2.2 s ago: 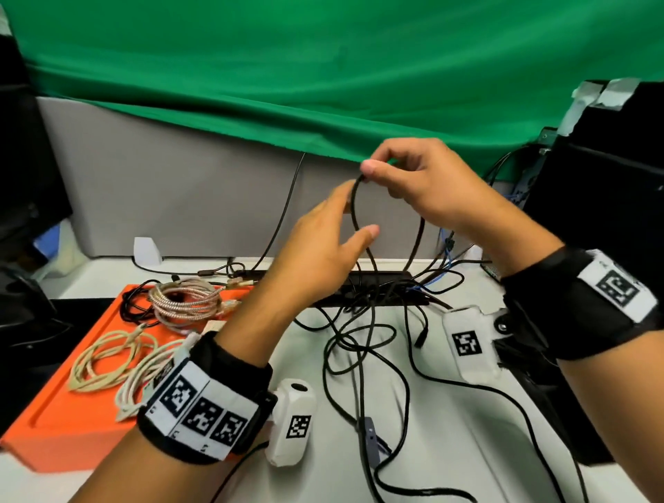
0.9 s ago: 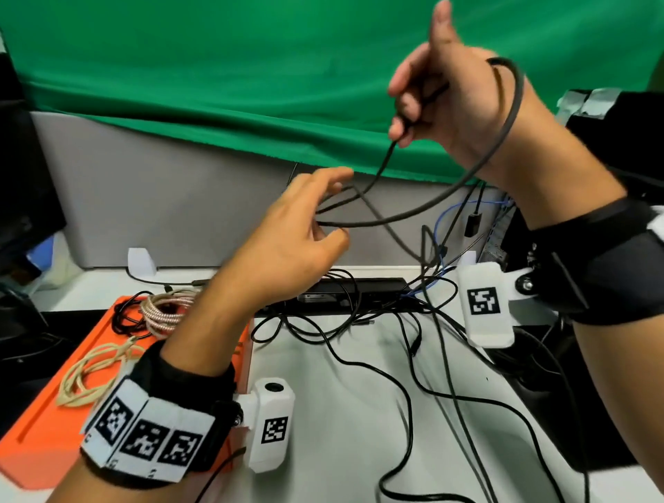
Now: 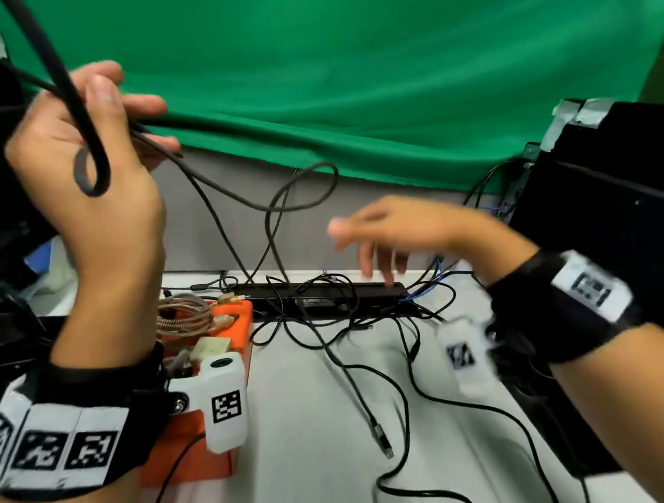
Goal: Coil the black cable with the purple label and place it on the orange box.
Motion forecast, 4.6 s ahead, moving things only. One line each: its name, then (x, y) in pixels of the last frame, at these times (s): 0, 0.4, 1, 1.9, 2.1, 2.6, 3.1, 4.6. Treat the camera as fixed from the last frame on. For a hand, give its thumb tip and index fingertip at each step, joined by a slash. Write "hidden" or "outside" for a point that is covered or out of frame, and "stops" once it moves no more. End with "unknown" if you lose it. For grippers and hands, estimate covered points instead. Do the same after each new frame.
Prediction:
black cable with purple label: (249, 203) (262, 227) (323, 233) (331, 154) (320, 159) (293, 251) (332, 198) (311, 188)
left hand: (93, 82)/(119, 74) (146, 105)/(165, 102) (271, 240)/(292, 236) (272, 152)/(289, 174) (231, 137)/(251, 143) (288, 156)/(320, 157) (320, 177)/(341, 216) (262, 163)/(279, 185)
right hand: (330, 228)/(344, 252) (251, 350)/(264, 352) (389, 133)/(396, 138) (381, 177)/(376, 184) (396, 186)/(387, 211) (312, 276)/(313, 286) (349, 193)/(344, 221) (373, 270)/(379, 278)

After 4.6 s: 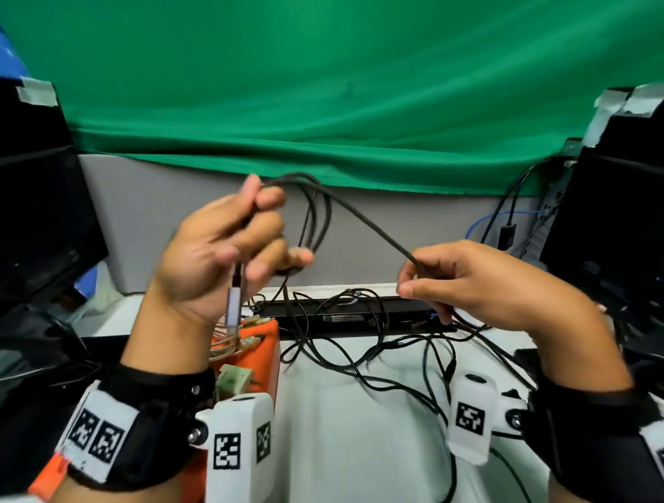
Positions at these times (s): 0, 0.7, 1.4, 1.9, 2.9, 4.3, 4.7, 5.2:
black cable with purple label: (326, 207) (349, 286) (293, 230) (347, 256) (350, 244) (293, 189) (325, 241) (344, 240)
left hand: (274, 186)/(292, 208) (336, 199)/(344, 215) (260, 159)/(280, 178) (338, 231)/(351, 276) (323, 185)/(342, 217) (321, 206)/(314, 220) (309, 214)/(298, 250) (303, 163)/(309, 218)
right hand: (397, 288)/(404, 297) (348, 195)/(348, 167) (324, 244)/(316, 264) (389, 217)/(399, 237) (360, 202)/(351, 239) (303, 322)/(314, 331) (414, 205)/(427, 215) (335, 199)/(331, 179)

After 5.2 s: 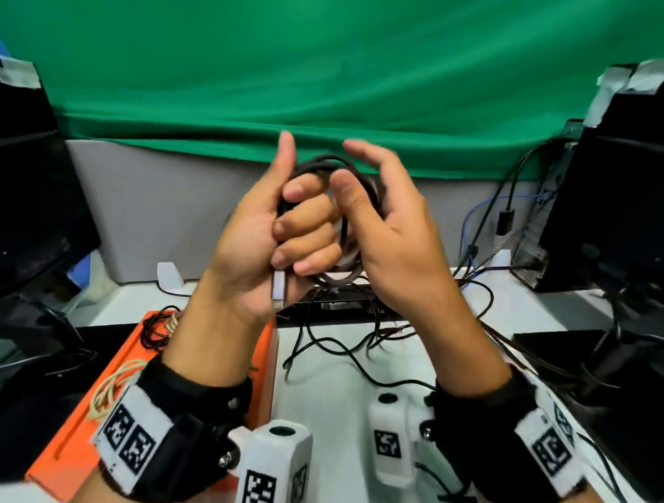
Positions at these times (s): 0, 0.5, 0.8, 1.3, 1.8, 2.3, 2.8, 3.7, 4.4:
black cable with purple label: (340, 220) (338, 224) (331, 246) (356, 226) (152, 161) (301, 206) (328, 225) (329, 224) (340, 215)
left hand: (296, 139)/(303, 196) (317, 157)/(313, 203) (318, 164)/(316, 218) (319, 153)/(320, 202) (97, 137)/(96, 157) (261, 146)/(262, 182) (306, 171)/(298, 214) (307, 141)/(319, 202) (317, 182)/(326, 198)
right hand: (331, 177)/(327, 157) (342, 172)/(324, 210) (334, 185)/(338, 227) (377, 158)/(363, 224) (427, 213)/(439, 238) (373, 199)/(370, 167) (341, 196)/(343, 223) (342, 197)/(342, 214) (358, 196)/(360, 200)

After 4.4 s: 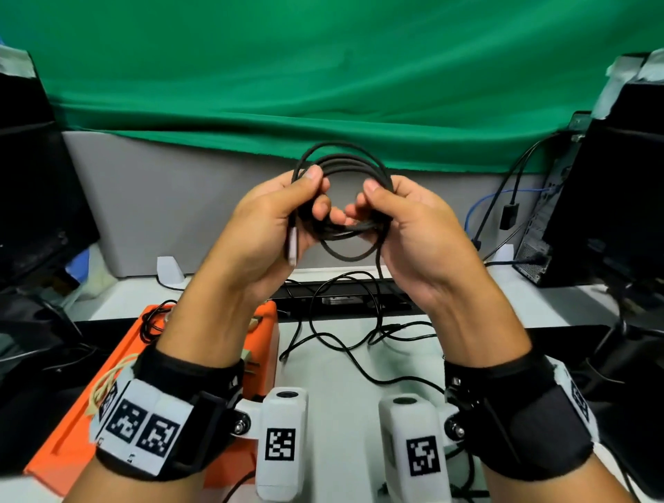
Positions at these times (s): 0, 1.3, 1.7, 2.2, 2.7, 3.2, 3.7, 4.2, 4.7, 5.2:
black cable with purple label: (342, 207) (359, 221) (356, 216) (328, 221) (332, 211) (332, 197) (324, 204) (313, 200) (286, 190) (301, 206)
left hand: (319, 173)/(328, 189) (369, 201)/(365, 230) (339, 161)/(334, 215) (312, 146)/(326, 196) (301, 141)/(330, 179) (355, 202)/(332, 215) (297, 149)/(329, 172) (358, 216)/(326, 246) (247, 134)/(264, 156) (336, 215)/(314, 252)
right hand: (361, 188)/(363, 192) (381, 204)/(377, 194) (357, 200)/(352, 209) (352, 178)/(352, 203) (357, 180)/(343, 226) (315, 283)/(336, 298) (356, 188)/(354, 206) (336, 271)/(355, 282) (362, 209)/(355, 222) (326, 253)/(333, 264)

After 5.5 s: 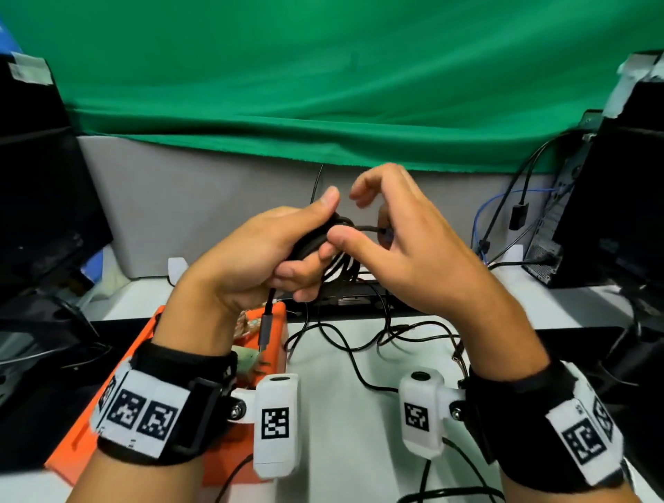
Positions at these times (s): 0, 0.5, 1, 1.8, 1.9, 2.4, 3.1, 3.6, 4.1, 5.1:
black cable with purple label: (332, 247) (349, 214) (337, 247) (346, 230) (354, 226) (358, 218) (367, 234) (352, 247) (336, 235) (356, 213)
left hand: (336, 192)/(328, 255) (351, 171)/(353, 163) (353, 203)/(356, 212) (323, 207)/(321, 212) (309, 217)/(308, 225) (366, 220)/(354, 206) (351, 200)/(338, 240) (334, 236)/(339, 231) (322, 224)/(316, 235) (336, 196)/(327, 203)
right hand: (335, 225)/(349, 203) (378, 164)/(380, 208) (378, 205)/(364, 215) (363, 187)/(344, 200) (374, 183)/(355, 198) (378, 177)/(360, 197) (384, 188)/(365, 202) (368, 199)/(346, 218) (384, 230)/(360, 191) (387, 170)/(343, 220)

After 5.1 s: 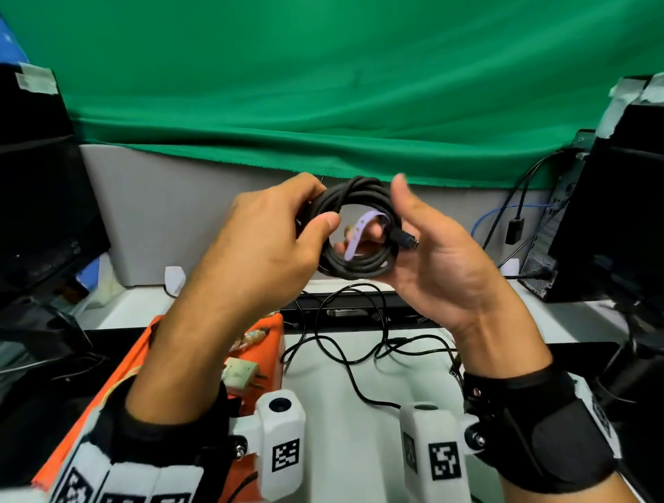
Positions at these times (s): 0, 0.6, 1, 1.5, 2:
black cable with purple label: (356, 228) (336, 217) (335, 217) (329, 222) (325, 237)
left hand: (337, 210)/(328, 218) (325, 201)/(315, 210) (328, 201)/(322, 210) (311, 203)/(322, 178) (341, 203)/(338, 199)
right hand: (387, 187)/(343, 234) (364, 231)/(353, 206) (345, 232)/(366, 242) (393, 233)/(401, 247) (388, 232)/(392, 249)

